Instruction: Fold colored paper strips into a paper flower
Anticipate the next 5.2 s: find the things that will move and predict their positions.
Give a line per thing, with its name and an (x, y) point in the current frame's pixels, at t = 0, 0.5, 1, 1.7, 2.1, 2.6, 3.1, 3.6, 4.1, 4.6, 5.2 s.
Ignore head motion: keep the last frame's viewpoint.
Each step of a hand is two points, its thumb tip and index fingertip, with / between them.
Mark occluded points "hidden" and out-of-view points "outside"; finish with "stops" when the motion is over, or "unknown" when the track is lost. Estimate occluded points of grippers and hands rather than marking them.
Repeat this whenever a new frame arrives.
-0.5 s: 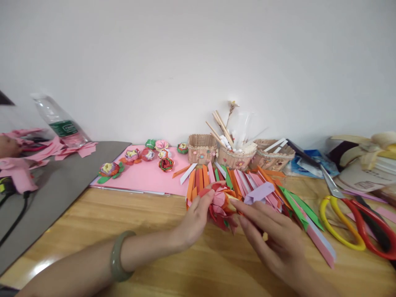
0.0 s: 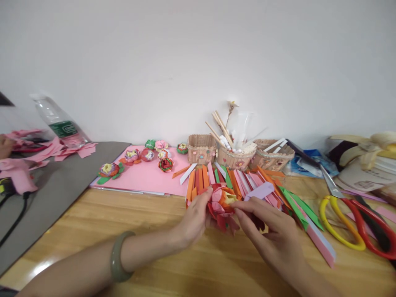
left hand: (214, 187)/(229, 186) (213, 190)/(222, 184) (213, 191)/(221, 184) (213, 190)/(219, 183) (214, 190)/(221, 183) (216, 193)/(221, 185) (218, 193)/(217, 182) (220, 194)/(218, 184) (221, 194)/(218, 183) (223, 196)/(220, 183) (223, 197)/(222, 184)
right hand: (238, 210)/(228, 209) (229, 209)/(225, 213) (233, 209)/(229, 214) (233, 208)/(229, 219) (231, 212)/(232, 232) (238, 208)/(230, 211) (236, 208)/(229, 209) (233, 209)/(229, 213) (231, 208)/(229, 222) (229, 210)/(232, 221) (229, 211)/(233, 223)

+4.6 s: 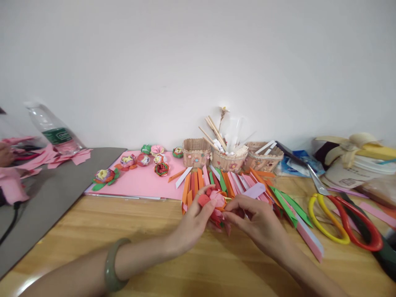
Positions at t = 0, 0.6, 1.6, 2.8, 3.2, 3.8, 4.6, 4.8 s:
left hand: (216, 197)/(214, 185) (216, 198)/(216, 186) (218, 203)/(216, 187) (212, 193)/(210, 184) (211, 189)/(221, 193) (221, 202)/(218, 182) (225, 206)/(220, 187) (224, 205)/(219, 185)
right hand: (223, 211)/(225, 221) (222, 212)/(227, 223) (223, 212)/(227, 224) (231, 207)/(223, 206) (231, 204)/(226, 204) (229, 201)/(230, 211) (235, 209)/(228, 211) (234, 209)/(225, 211)

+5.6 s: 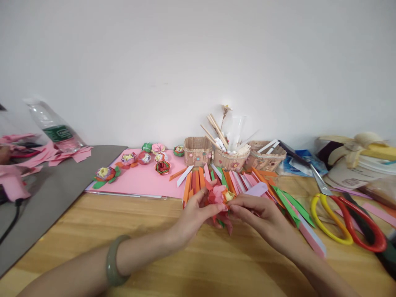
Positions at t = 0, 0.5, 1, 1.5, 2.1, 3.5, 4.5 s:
left hand: (226, 204)/(219, 182) (226, 203)/(223, 187) (226, 203)/(219, 182) (225, 203)/(220, 183) (225, 202)/(220, 183) (225, 202)/(221, 186) (222, 197)/(221, 188)
right hand: (230, 205)/(231, 224) (230, 204)/(227, 212) (226, 208)/(227, 220) (226, 209)/(224, 221) (228, 209)/(225, 214) (225, 210)/(227, 222) (226, 205)/(225, 211)

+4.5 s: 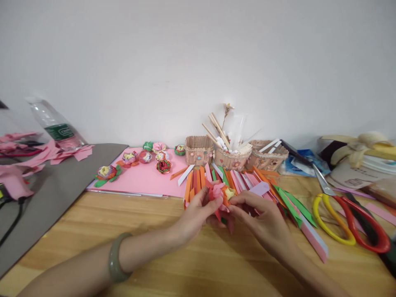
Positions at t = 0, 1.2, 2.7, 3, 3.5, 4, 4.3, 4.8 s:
left hand: (224, 196)/(223, 187) (219, 192)/(222, 185) (229, 207)/(221, 182) stops
right hand: (228, 204)/(227, 211) (237, 205)/(232, 204) (238, 201)/(232, 204) (238, 203)/(232, 204) (233, 205)/(228, 210) (237, 201)/(229, 202) (235, 204)/(232, 210) (235, 203)/(231, 208)

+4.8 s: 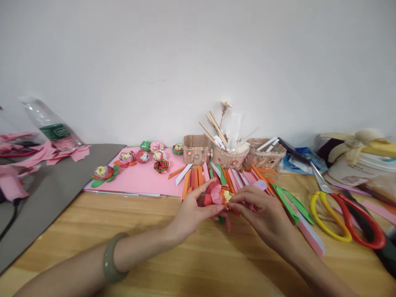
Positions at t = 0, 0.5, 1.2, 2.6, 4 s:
left hand: (226, 206)/(217, 180) (227, 207)/(218, 180) (226, 206)/(218, 179) (217, 207)/(220, 184) (220, 197)/(216, 175)
right hand: (232, 202)/(228, 207) (230, 201)/(228, 208) (244, 195)/(238, 199) (228, 203)/(226, 208) (232, 201)/(226, 204)

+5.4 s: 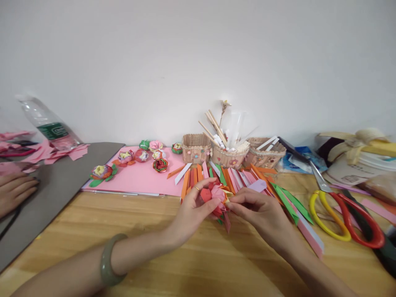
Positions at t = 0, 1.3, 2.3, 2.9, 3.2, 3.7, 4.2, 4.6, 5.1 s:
left hand: (220, 198)/(216, 180) (218, 195)/(211, 182) (220, 198)/(213, 184) (221, 200)/(213, 184) (221, 201)/(215, 185) (223, 203)/(217, 186) (223, 203)/(216, 186) (226, 207)/(218, 188) (222, 201)/(214, 184)

